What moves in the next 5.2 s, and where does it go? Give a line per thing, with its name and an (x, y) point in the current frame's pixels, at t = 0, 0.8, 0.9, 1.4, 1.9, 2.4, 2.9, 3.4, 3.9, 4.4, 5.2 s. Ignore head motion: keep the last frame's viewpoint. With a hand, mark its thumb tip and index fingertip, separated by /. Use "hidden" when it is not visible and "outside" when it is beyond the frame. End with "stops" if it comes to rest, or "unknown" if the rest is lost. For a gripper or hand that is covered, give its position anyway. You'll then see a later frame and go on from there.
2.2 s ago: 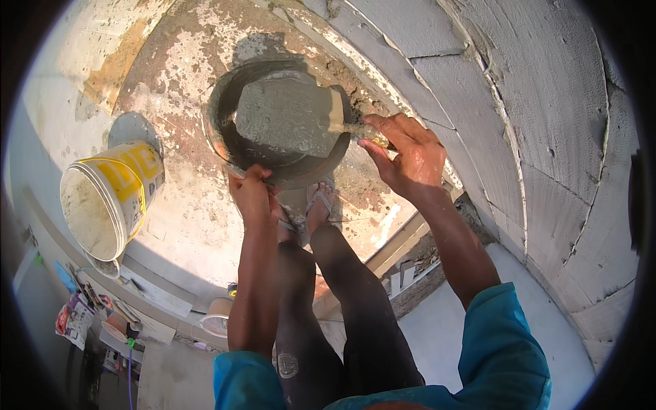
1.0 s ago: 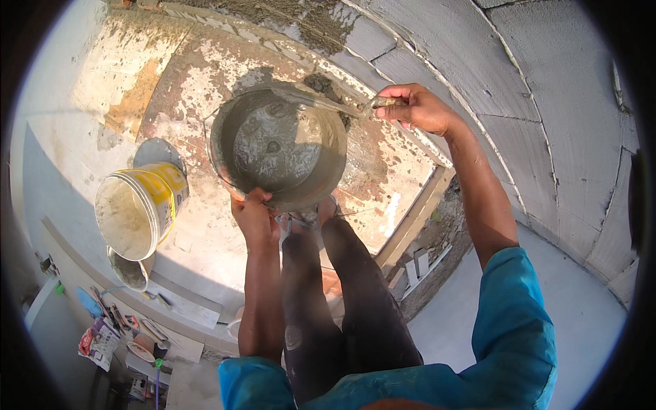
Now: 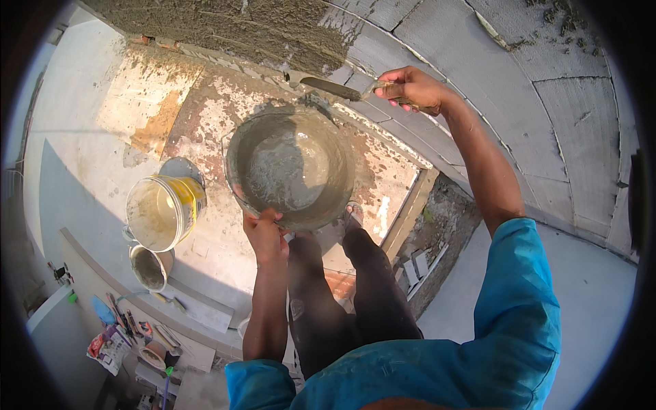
mortar-coated bucket: (290, 167) (347, 167) (351, 170) (392, 194) (352, 213) (419, 186) (351, 176) (313, 197) (333, 171) (327, 200) (340, 194)
wooden-handled trowel: (354, 95) (416, 149) (420, 118) (423, 207) (451, 72) (444, 195) (386, 167) (347, 101) (354, 165) (404, 85) (397, 161)
left hand: (274, 214)/(261, 193) (336, 220)/(312, 196) (337, 229)/(314, 204) (364, 256)/(349, 236) (334, 278)/(290, 242) (389, 256)/(358, 225) (344, 220)/(332, 210) (312, 224)/(304, 219) (329, 204)/(319, 196) (321, 230)/(312, 222) (335, 233)/(319, 220)
right hand: (384, 83)/(384, 80) (459, 150)/(456, 129) (458, 110)/(452, 103) (452, 209)/(451, 188) (511, 60)/(487, 47) (461, 199)/(461, 175) (408, 176)/(407, 163) (364, 116)/(369, 104) (370, 175)/(368, 164) (408, 110)/(415, 98) (423, 157)/(418, 144)

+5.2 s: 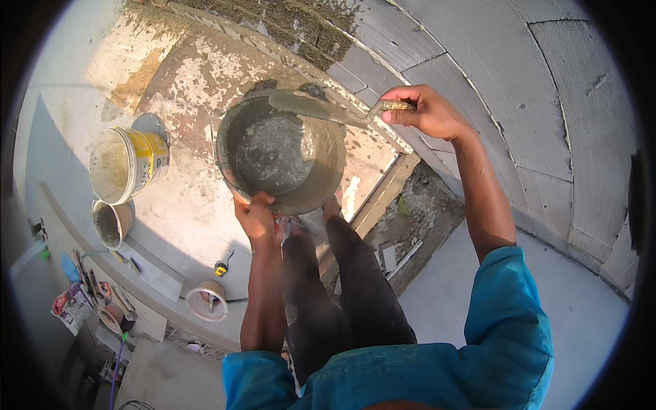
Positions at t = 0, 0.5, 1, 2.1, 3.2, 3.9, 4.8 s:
mortar-coated bucket: (281, 152) (324, 152) (308, 171) (301, 198) (332, 215) (332, 160) (334, 158)
wooden-handled trowel: (351, 116) (357, 179) (436, 105) hidden (404, 250) (360, 153) (351, 162)
left hand: (266, 196)/(253, 179) (302, 208)/(276, 178) (285, 232)/(263, 200) (278, 265)/(239, 215) (304, 272)/(276, 231) (326, 193)/(318, 188) (328, 193)/(315, 185)
right hand: (383, 112)/(382, 100) (387, 186)/(390, 167) (492, 96)/(474, 78) unknown

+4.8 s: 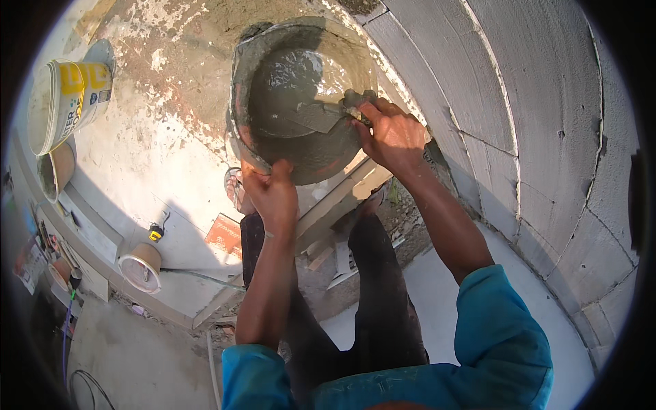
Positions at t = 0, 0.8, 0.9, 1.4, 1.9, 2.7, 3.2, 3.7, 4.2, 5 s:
mortar-coated bucket: (303, 100) (291, 140) (317, 122) (287, 117) (379, 203) (355, 285) (578, 364) (459, 405) hidden (539, 349)
wooden-handled trowel: (333, 115) (415, 97) (367, 165) (417, 137) (450, 274) hidden (601, 329) hidden hidden (571, 359)
left hand: (281, 161)/(262, 142) (266, 198)/(253, 185) (286, 198)/(269, 182) (268, 196)/(248, 172) (307, 310)/(221, 226) (297, 352)/(264, 320) outside outside outside (425, 408)/(396, 404)
right hand: (361, 127)/(364, 110) (474, 131)/(474, 100) (415, 171)/(416, 147) (491, 163)/(483, 118) (502, 288)/(521, 240) unknown

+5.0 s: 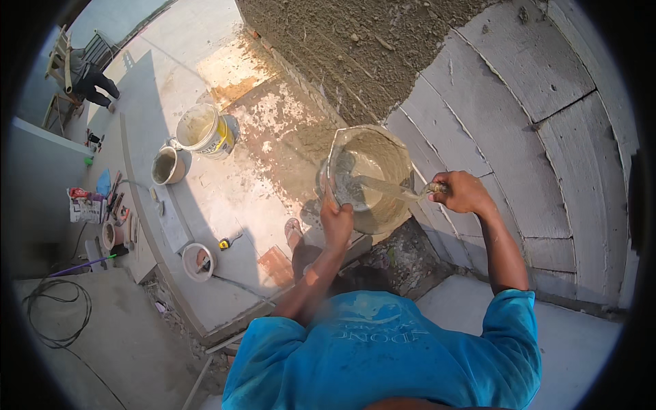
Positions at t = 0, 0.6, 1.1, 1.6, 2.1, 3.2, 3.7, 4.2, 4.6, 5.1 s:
mortar-coated bucket: (369, 179) (352, 190) (328, 201) (352, 187) (335, 197) (341, 200) (378, 175) (356, 191) (395, 172) (372, 183)
wooden-handled trowel: (402, 191) (375, 192) (376, 171) (366, 193) (383, 170) (444, 136) (398, 185) (489, 110) (408, 193) (460, 131)
left hand: (346, 209)/(334, 185) (335, 211)/(330, 206) (317, 215)/(312, 211) (340, 207)/(332, 194) (323, 213)/(319, 208) (325, 219)/(320, 208) (359, 209)/(343, 183) (338, 210)/(330, 189) (374, 210)/(358, 177) (348, 210)/(337, 189)
right hand: (435, 198)/(436, 185) (384, 206)/(387, 198) (381, 180)/(388, 175) (373, 202)/(375, 193) (398, 174)/(403, 174) (437, 153)/(446, 149) (407, 200)/(412, 189) (481, 133)/(484, 132) (421, 204)/(427, 194) (494, 137)/(492, 138)

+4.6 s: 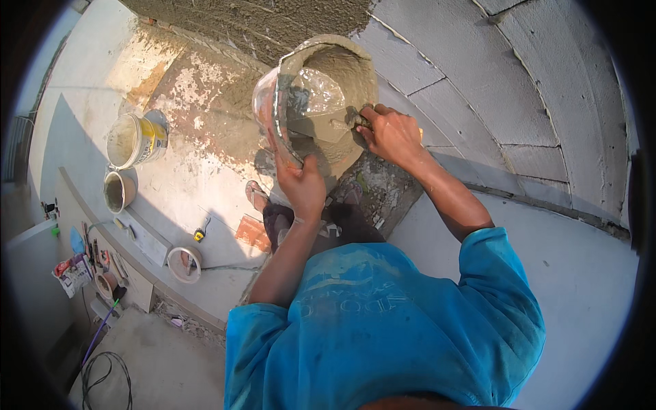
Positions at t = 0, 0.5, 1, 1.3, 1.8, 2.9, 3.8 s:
mortar-coated bucket: (318, 108) (298, 126) (329, 100) (321, 90) (319, 140) (185, 127) (161, 45)
wooden-handled trowel: (343, 125) (384, 35) (353, 132) (372, 94) hidden (204, 115) (190, 74)
left hand: (308, 160)/(276, 130) (282, 168)/(263, 148) (316, 155)/(280, 121) (308, 144)/(280, 120) (292, 181)/(265, 157) (175, 157)/(169, 137) (141, 80)/(137, 60)
right hand: (363, 132)/(367, 118) (434, 33)/(431, 36) (380, 137)/(384, 120) (405, 115)/(411, 98) unknown

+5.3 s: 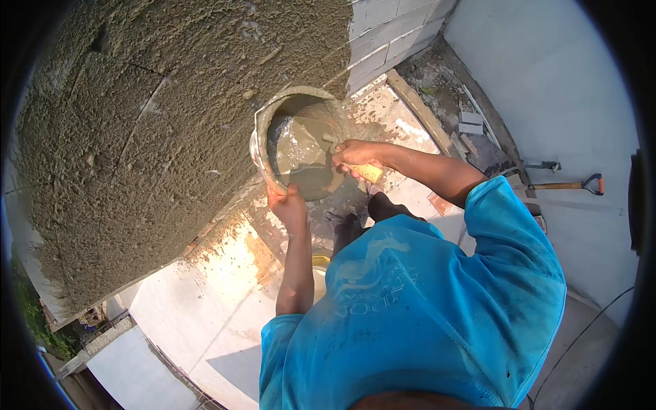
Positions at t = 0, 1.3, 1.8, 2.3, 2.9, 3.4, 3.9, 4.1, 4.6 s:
mortar-coated bucket: (302, 143) (305, 147) (327, 107) (333, 124) (373, 74) (360, 103) (378, 98) (388, 81) (381, 83)
wooden-handled trowel: (333, 147) (341, 139) (421, 48) hidden (421, 77) hidden (391, 105) (412, 96) hidden
left hand: (292, 184)/(269, 169) (294, 186)/(279, 169) (306, 146)/(292, 130) (324, 163)/(302, 150) (363, 109)/(345, 93) (348, 141)/(325, 124) (360, 125)/(348, 106) (371, 106)/(357, 87) (370, 114)/(351, 97)
right hand: (337, 164)/(341, 169) (348, 157)/(346, 155) (435, 69)/(429, 68) outside (430, 85)/(429, 88) unknown

